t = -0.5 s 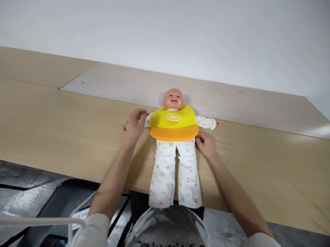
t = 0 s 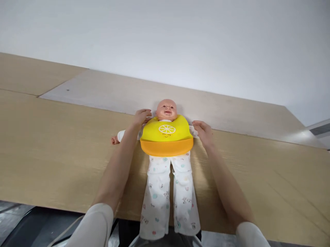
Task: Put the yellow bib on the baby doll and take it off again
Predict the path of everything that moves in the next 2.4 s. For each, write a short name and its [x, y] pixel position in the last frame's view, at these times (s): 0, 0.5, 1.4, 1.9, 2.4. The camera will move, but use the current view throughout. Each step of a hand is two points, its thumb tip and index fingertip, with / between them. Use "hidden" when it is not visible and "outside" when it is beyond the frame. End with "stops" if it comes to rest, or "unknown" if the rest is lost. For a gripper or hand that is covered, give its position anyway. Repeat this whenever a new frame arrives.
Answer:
yellow bib with orange pocket: [167, 136] [167, 136] [171, 150] [174, 168] [172, 190]
baby doll in white pajamas: [168, 156] [168, 153] [171, 164] [174, 179] [173, 199]
left hand: [152, 114]/[151, 111] [156, 114]/[159, 111] [160, 123]/[160, 114] [164, 134]/[166, 131] [167, 146]/[169, 139]
right hand: [194, 125]/[193, 124] [175, 113]/[169, 114] unknown

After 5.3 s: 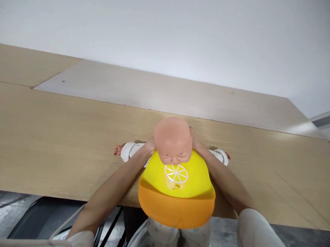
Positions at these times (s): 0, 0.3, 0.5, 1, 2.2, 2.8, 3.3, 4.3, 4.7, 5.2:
yellow bib with orange pocket: [176, 187] [176, 186] [176, 185] [176, 183] [172, 174] [172, 172] [178, 173] [264, 164] [269, 165] [266, 164]
baby doll in white pajamas: [177, 196] [177, 195] [177, 195] [177, 194] [175, 188] stops

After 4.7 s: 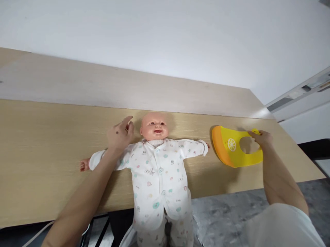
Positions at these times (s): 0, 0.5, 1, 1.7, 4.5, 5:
baby doll in white pajamas: [159, 183] [159, 183] [159, 183] [160, 183] [162, 119] [160, 119]
right hand: [248, 132]/[253, 135] [249, 133]/[262, 135] [238, 132]/[239, 131] [195, 154]/[194, 145] [162, 91]/[163, 95] unknown

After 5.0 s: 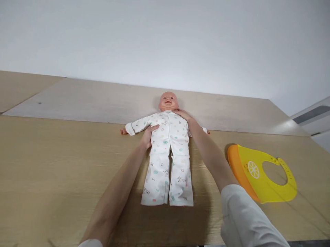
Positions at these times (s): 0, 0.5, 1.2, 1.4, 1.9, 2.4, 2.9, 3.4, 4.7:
left hand: [161, 126]/[162, 124] [160, 127]/[161, 123] [161, 127]/[160, 125] [161, 128]/[159, 126] [153, 132]/[152, 131] [153, 143]/[150, 146] [156, 159]/[157, 158] [159, 161]/[162, 163] [151, 152]/[153, 153]

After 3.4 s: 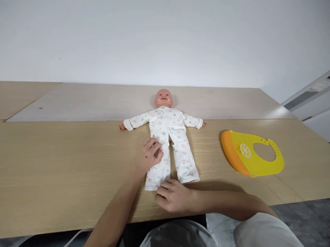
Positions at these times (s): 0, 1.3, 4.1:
left hand: [159, 149]/[161, 150] [151, 142]/[153, 143] [126, 127]/[124, 127]
right hand: [158, 200]/[162, 200] [187, 193]/[189, 196] [207, 129]/[206, 131]

